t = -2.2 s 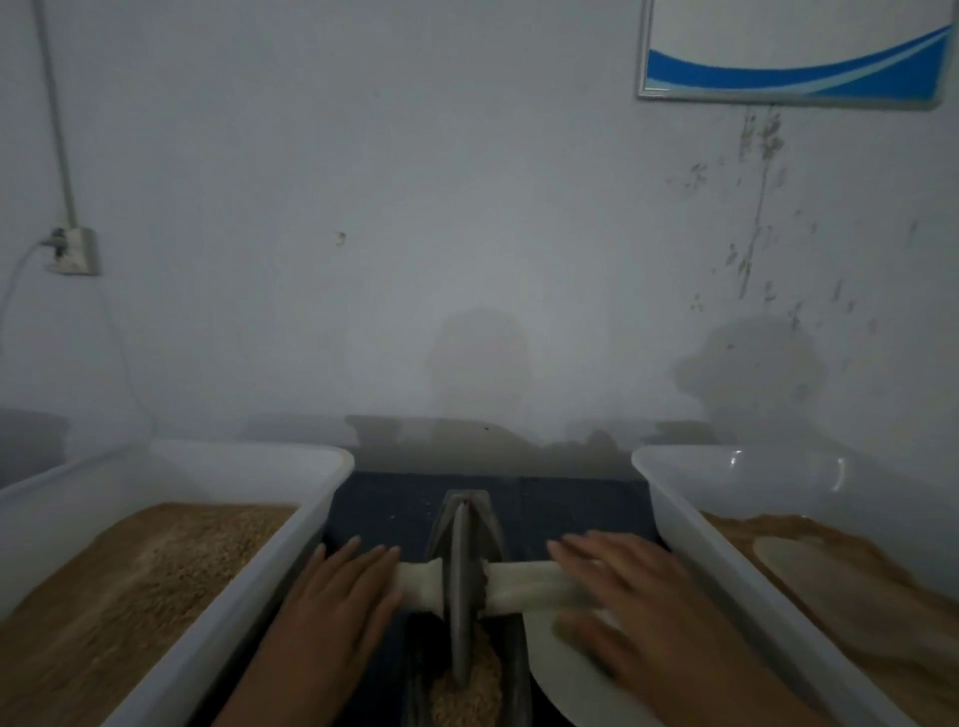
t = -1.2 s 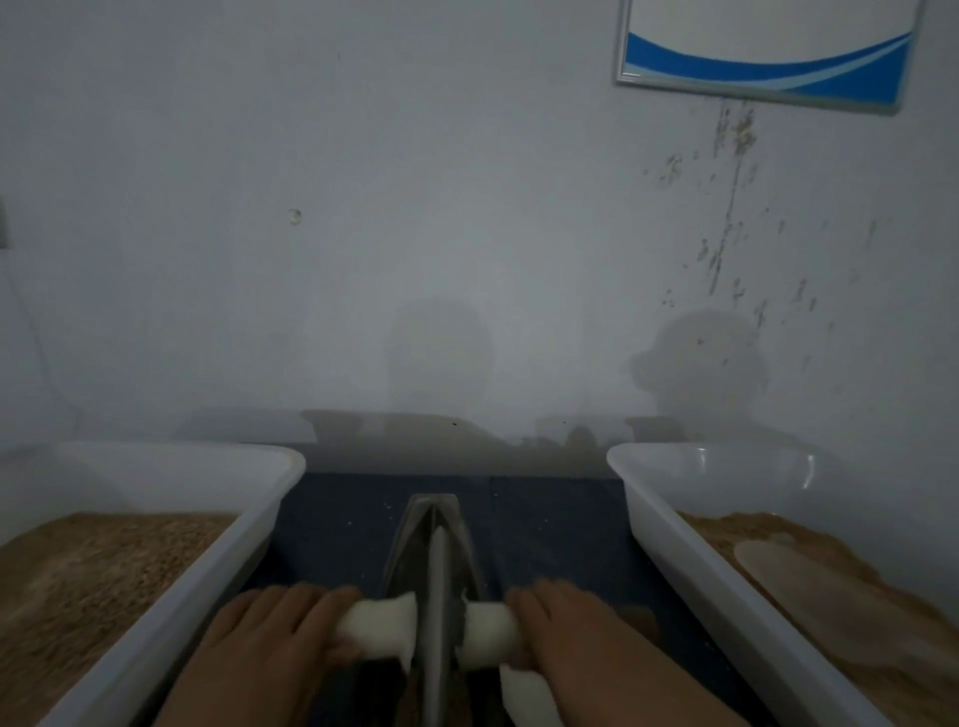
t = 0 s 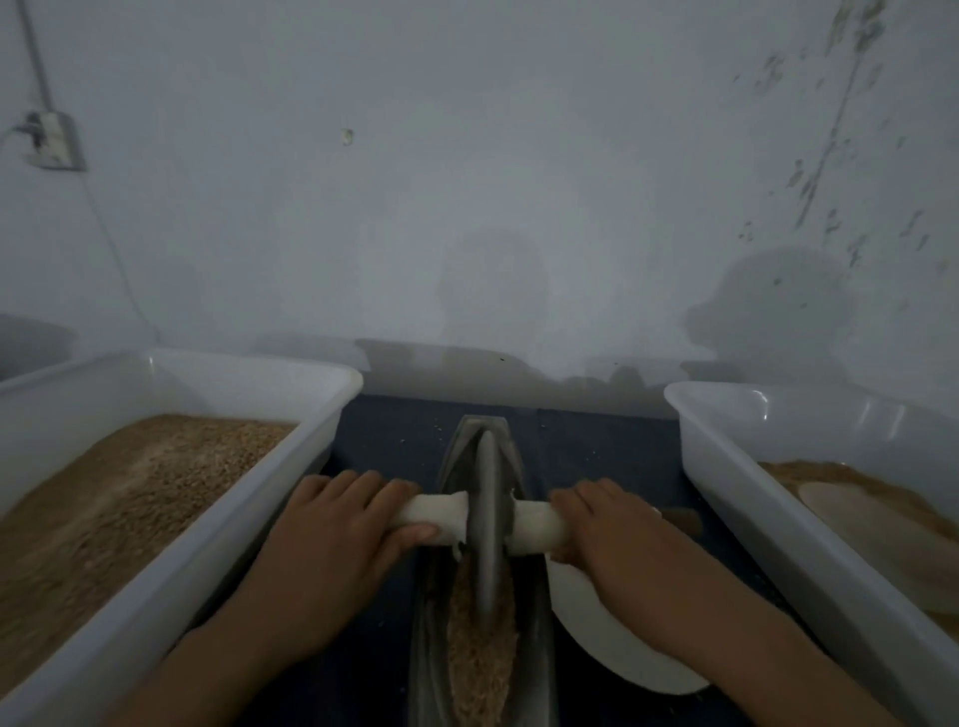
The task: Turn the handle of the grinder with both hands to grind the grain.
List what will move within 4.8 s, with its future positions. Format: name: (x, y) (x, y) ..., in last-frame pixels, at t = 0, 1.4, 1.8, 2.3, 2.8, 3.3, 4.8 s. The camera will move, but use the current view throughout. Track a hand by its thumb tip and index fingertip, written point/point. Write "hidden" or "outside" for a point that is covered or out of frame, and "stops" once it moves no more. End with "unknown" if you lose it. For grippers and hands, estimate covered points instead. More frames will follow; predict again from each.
metal grinding wheel with white-wrapped handles: (489, 523) (487, 497) (498, 582) (495, 489) (493, 581) (490, 530) (497, 494)
left hand: (433, 520)/(416, 519) (431, 502)/(409, 486) (433, 594)/(405, 559) (445, 504)/(405, 499) (405, 615)/(416, 557) (446, 543)/(417, 519) (450, 518)/(410, 491)
right hand: (548, 526)/(526, 493) (549, 503)/(529, 450) (541, 588)/(547, 580) (534, 495)/(528, 455) (545, 572)/(547, 555) (562, 534)/(534, 510) (531, 510)/(527, 471)

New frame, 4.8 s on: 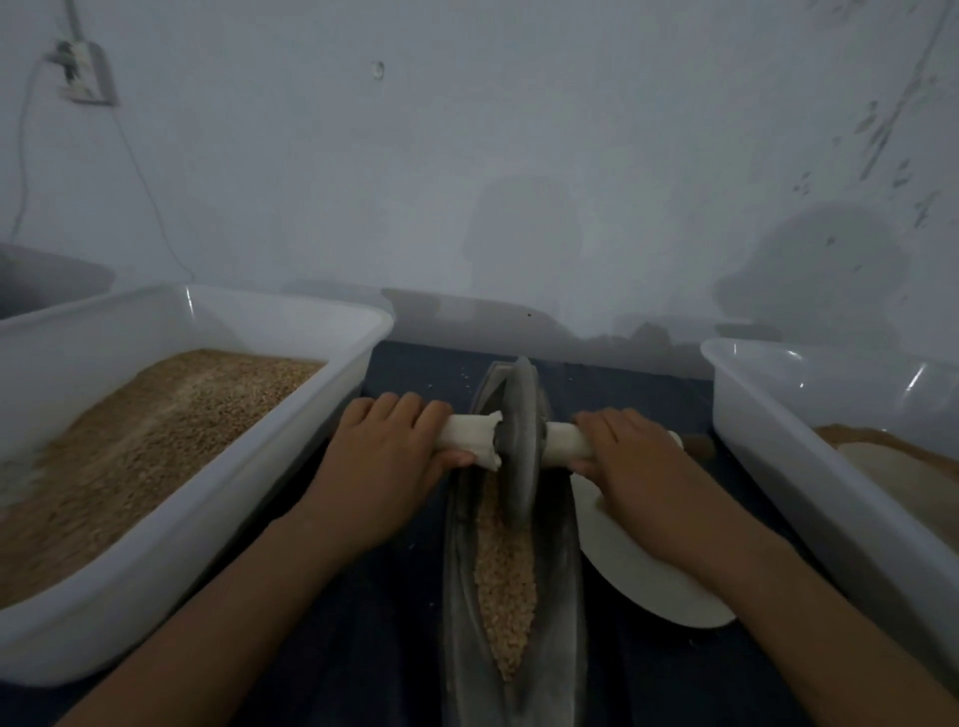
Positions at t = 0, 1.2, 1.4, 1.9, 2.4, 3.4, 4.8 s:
metal grinding wheel with white-wrapped handles: (521, 441) (525, 510) (520, 453) (525, 514) (519, 448) (520, 501) (520, 452)
left hand: (482, 450)/(441, 426) (460, 519)/(439, 497) (473, 464)/(441, 427) (460, 515)/(438, 493) (473, 459)/(443, 426) (457, 510)/(433, 492) (474, 469)/(454, 426)
right hand: (561, 449)/(558, 413) (580, 520)/(606, 517) (577, 464)/(567, 441) (571, 522)/(583, 512) (565, 458)/(558, 426) (584, 499)/(574, 484) (558, 462)/(558, 441)

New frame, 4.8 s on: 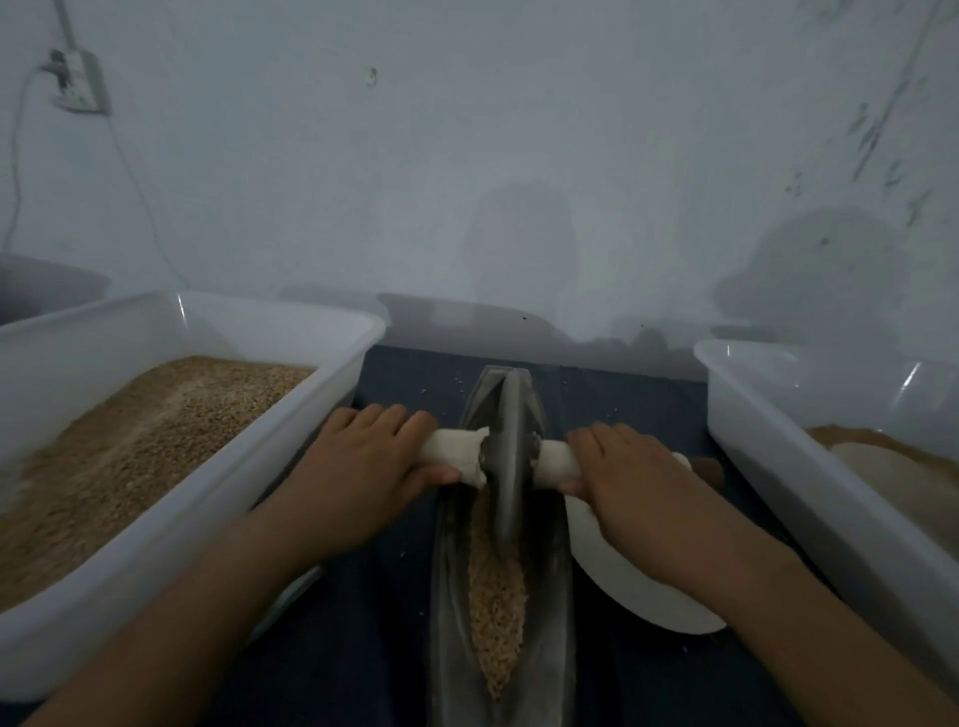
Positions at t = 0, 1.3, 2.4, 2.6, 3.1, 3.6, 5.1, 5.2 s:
metal grinding wheel with white-wrapped handles: (511, 457) (507, 455) (508, 482) (513, 519) (511, 458) (514, 480) (518, 505) (511, 469)
left hand: (462, 476)/(445, 432) (466, 473)/(445, 424) (454, 497)/(434, 471) (444, 520)/(427, 504) (458, 478)/(442, 432) (457, 496)/(448, 449) (449, 517)/(449, 482) (468, 484)/(448, 436)
right hand: (549, 467)/(550, 446) (560, 460)/(554, 440) (565, 479)/(547, 455) (571, 525)/(564, 495) (552, 462)/(546, 437) (585, 479)/(568, 470) (592, 498)/(566, 484) (584, 471)/(567, 458)

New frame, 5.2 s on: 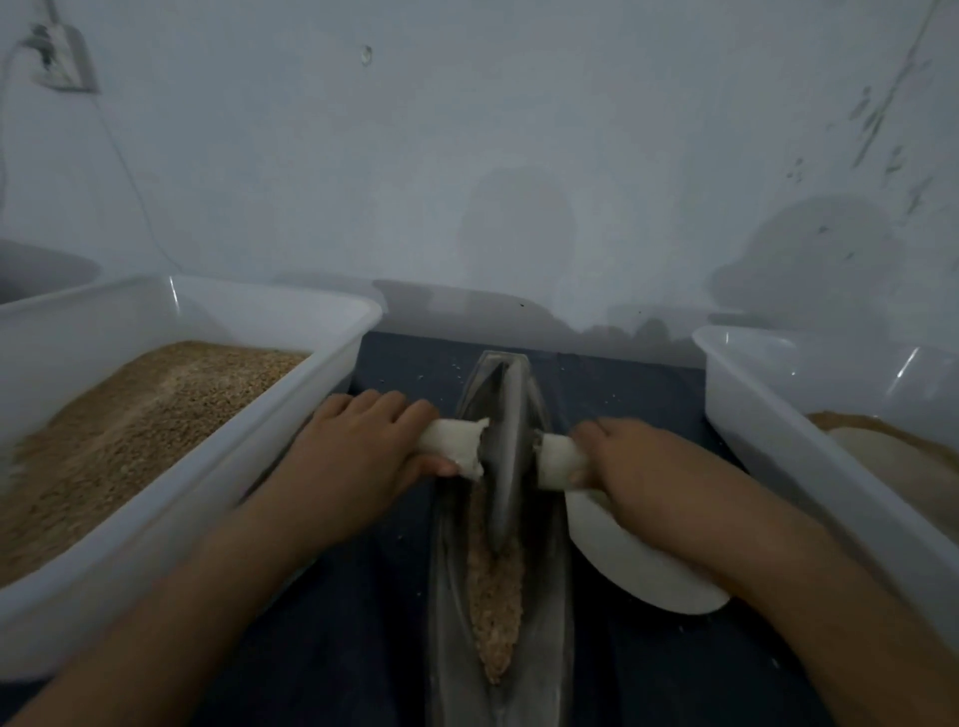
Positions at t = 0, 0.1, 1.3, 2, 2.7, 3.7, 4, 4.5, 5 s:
metal grinding wheel with white-wrapped handles: (509, 453) (507, 432) (509, 501) (505, 481) (507, 467) (511, 503) (506, 438) (507, 497) (508, 474)
left hand: (466, 467)/(446, 421) (471, 448)/(435, 404) (443, 503)/(428, 487) (440, 497)/(421, 481) (450, 487)/(433, 459) (432, 510)/(426, 489) (457, 459)/(436, 421) (445, 497)/(432, 484) (449, 494)/(430, 463)
right hand: (582, 455)/(566, 443) (566, 442)/(552, 409) (568, 498)/(553, 469) (560, 474)/(545, 453) (562, 463)/(542, 439) (571, 498)/(553, 472) (553, 437)/(539, 399) (561, 494)/(541, 461) (567, 462)/(540, 443)

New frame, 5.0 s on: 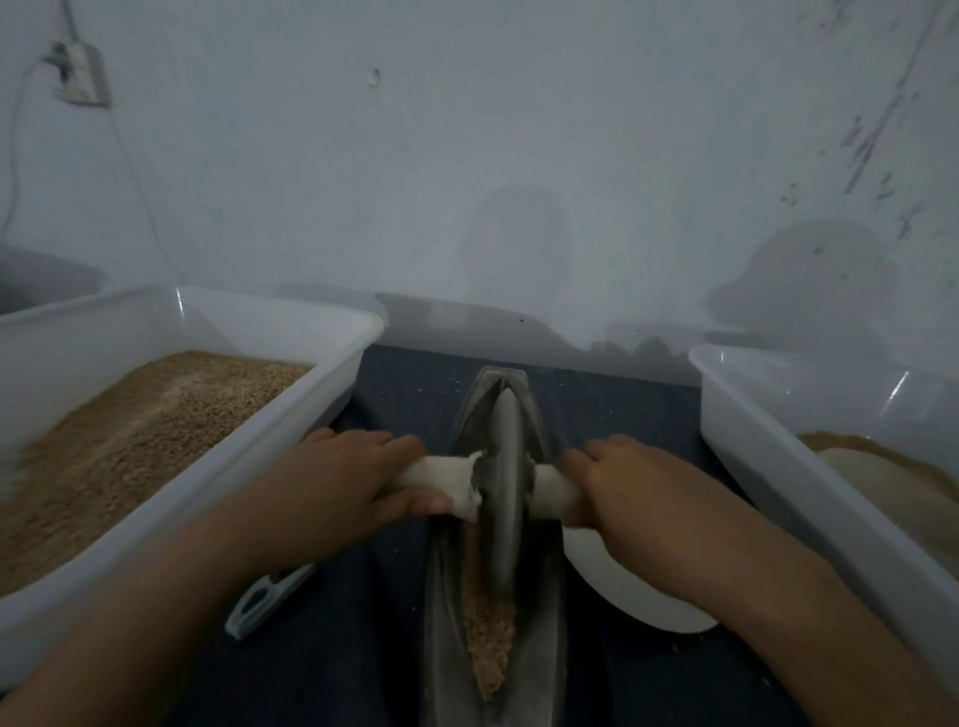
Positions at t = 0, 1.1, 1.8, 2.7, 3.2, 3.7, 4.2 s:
metal grinding wheel with white-wrapped handles: (505, 489) (510, 516) (505, 524) (505, 510) (507, 484) (505, 447) (509, 503)
left hand: (447, 507)/(429, 477) (442, 520)/(434, 499) (433, 524)/(420, 509) (440, 509)/(434, 491) (455, 498)/(447, 453) (456, 462)/(441, 412) (455, 508)/(437, 481)
right hand: (563, 478)/(538, 459) (561, 513)/(550, 499) (552, 528)/(550, 507) (542, 522)/(551, 505) (552, 496)/(549, 475) (548, 456)/(537, 410) (557, 501)/(563, 498)

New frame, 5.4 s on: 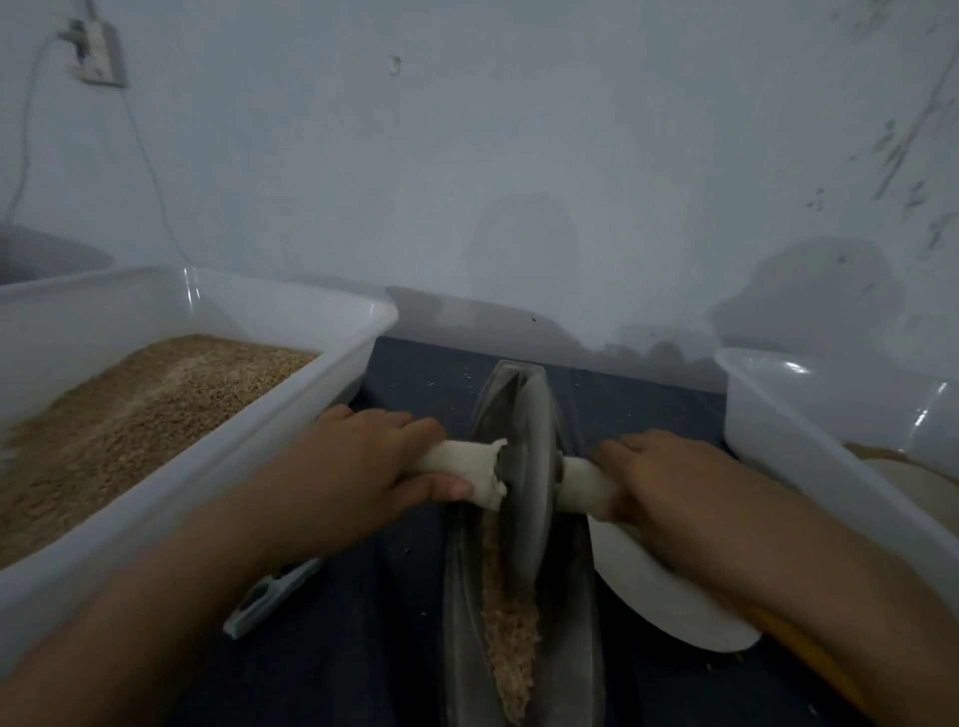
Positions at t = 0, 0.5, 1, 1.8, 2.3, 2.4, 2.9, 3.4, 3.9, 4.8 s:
metal grinding wheel with white-wrapped handles: (530, 478) (526, 454) (537, 526) (533, 500) (530, 491) (532, 516) (529, 453) (532, 474) (535, 516) (531, 505)
left hand: (477, 488)/(450, 461) (475, 471)/(458, 423) (456, 526)/(428, 510) (464, 502)/(445, 488) (466, 494)/(456, 471) (460, 511)/(449, 498) (476, 457)/(465, 406) (481, 475)/(467, 436) (462, 518)/(445, 502) (459, 508)/(445, 488)
right hand: (582, 482)/(581, 479) (592, 459)/(565, 425) (590, 522)/(572, 500) (594, 493)/(572, 479) (581, 490)/(564, 471) (583, 524)/(568, 495) (570, 457)/(556, 419) (595, 470)/(565, 453) (584, 516)/(573, 494) (586, 518)/(593, 512)

